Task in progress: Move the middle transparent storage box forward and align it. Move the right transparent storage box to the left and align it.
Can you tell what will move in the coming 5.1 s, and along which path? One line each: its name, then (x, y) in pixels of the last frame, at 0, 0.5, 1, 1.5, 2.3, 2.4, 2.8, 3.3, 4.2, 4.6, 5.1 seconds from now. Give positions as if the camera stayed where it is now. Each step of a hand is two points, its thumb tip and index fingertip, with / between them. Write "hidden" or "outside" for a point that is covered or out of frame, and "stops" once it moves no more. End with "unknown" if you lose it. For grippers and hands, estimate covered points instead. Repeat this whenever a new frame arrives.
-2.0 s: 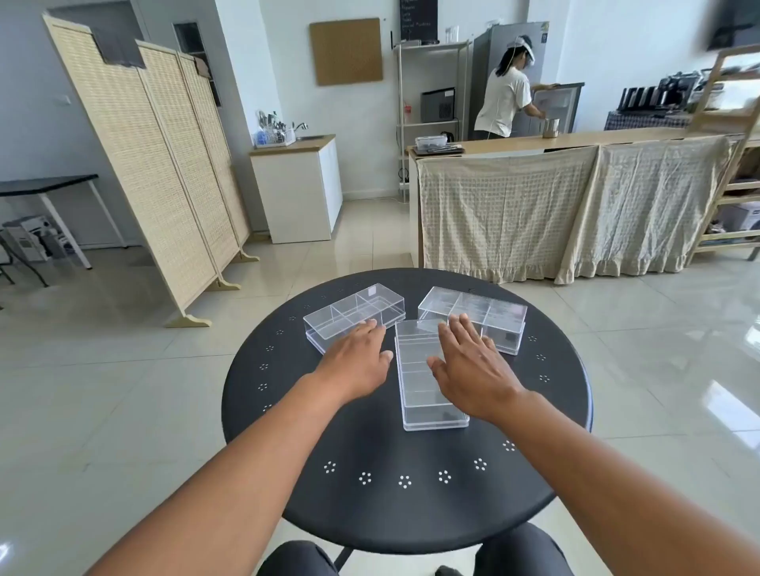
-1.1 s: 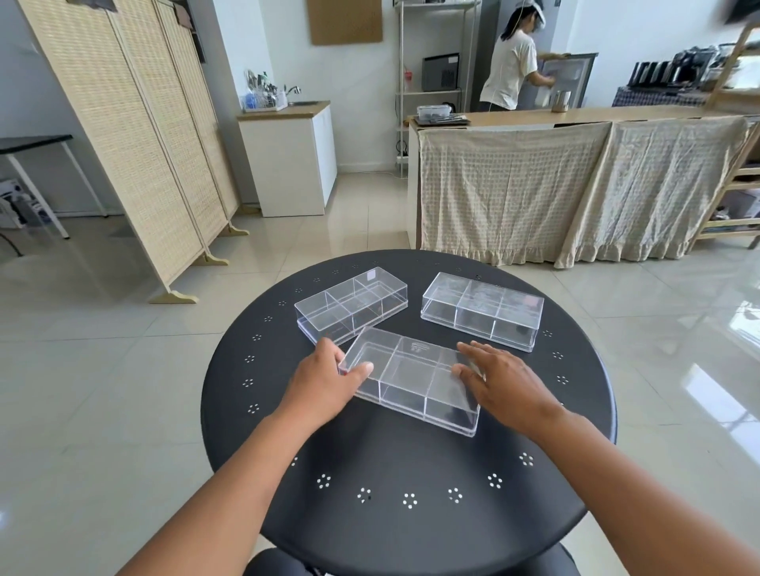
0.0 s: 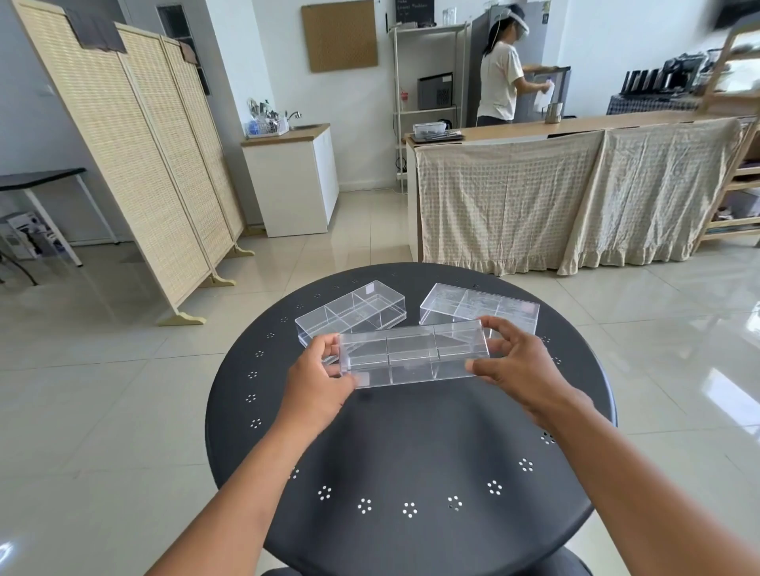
transparent storage box with pale sticker: (413, 354) (423, 374) (421, 386) stops
transparent storage box with red sticker: (479, 311) (479, 311) (479, 311) (480, 316) (480, 293) (481, 297) (481, 316) stops
transparent storage box with red sticker: (350, 314) (350, 314) (350, 314) (350, 314) (350, 314) (350, 314) (350, 314) (350, 314) (347, 317) (347, 293) (349, 314)
left hand: (359, 380)/(347, 345) (366, 399)/(356, 371) (356, 362)/(361, 356) (421, 303)/(418, 306) (434, 302)/(431, 277) (436, 302)/(436, 282) (440, 308)/(427, 307) (416, 301)/(408, 295) (316, 327)/(306, 338) (307, 303)/(300, 302) (303, 342)/(298, 305)
right hand: (471, 372)/(471, 327) (478, 364)/(485, 356) (493, 363)/(502, 352) (523, 313)/(537, 339) (527, 300)/(534, 282) (529, 292)/(538, 286) (534, 313)/(539, 307) (532, 308)/(536, 294) (379, 291)/(390, 304) (382, 297)/(389, 286) (387, 285)/(401, 302)

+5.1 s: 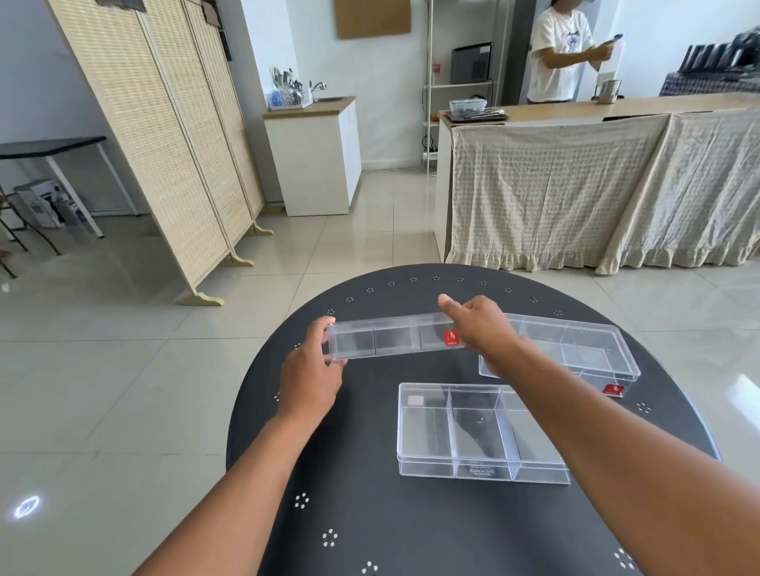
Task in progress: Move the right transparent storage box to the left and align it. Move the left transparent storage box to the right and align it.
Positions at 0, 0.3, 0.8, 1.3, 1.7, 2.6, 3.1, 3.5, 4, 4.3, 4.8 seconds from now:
transparent storage box with pale sticker: (477, 431) (477, 431) (477, 431) (477, 431) (477, 431) (477, 431) (477, 431) (474, 428) (406, 410) (363, 354) (364, 337)
transparent storage box with red sticker: (394, 336) (396, 347) (397, 348) (392, 339) (372, 295) stops
left hand: (339, 365)/(334, 322) (336, 382)/(334, 331) (318, 359)/(320, 354) (338, 342)/(340, 349) (323, 294)/(319, 297) (317, 311)/(317, 313) (384, 406)/(383, 414) (403, 435)/(405, 452) (328, 410)/(328, 421) (294, 354)/(303, 360) (307, 330)/(312, 343)
right hand: (441, 303)/(458, 326) (459, 345)/(457, 344) (464, 321)/(467, 312) (452, 333)/(451, 335) (429, 297)/(420, 300) (438, 289)/(438, 302) (555, 380)/(550, 380) (565, 418)/(552, 433) (479, 397)/(474, 419) (432, 345)/(438, 371) (418, 326)/(414, 341)

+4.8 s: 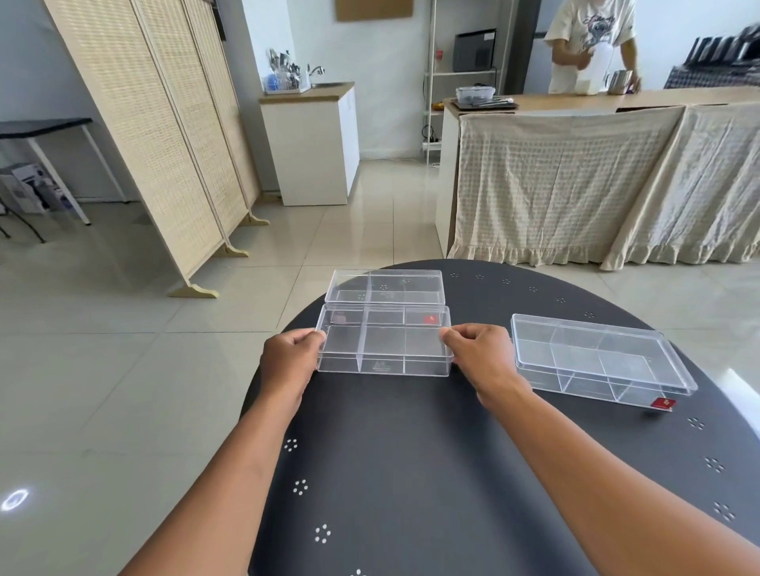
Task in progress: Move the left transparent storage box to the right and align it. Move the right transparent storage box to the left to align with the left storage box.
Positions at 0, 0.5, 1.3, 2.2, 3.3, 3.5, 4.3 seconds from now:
transparent storage box with red sticker: (597, 361) (597, 361) (597, 361) (599, 364) (377, 409) (376, 405) (379, 393)
left hand: (322, 334)/(327, 348) (322, 328)/(331, 335) (348, 325)/(355, 325) (537, 356)/(528, 367) (301, 411)/(302, 425) (306, 406)/(303, 415) (311, 388)/(312, 401)
right hand: (445, 329)/(440, 346) (440, 324)/(437, 342) (527, 307)/(518, 315) (697, 371)/(671, 374) (471, 412)/(457, 430) (467, 408)/(451, 427) (464, 392)/(449, 408)

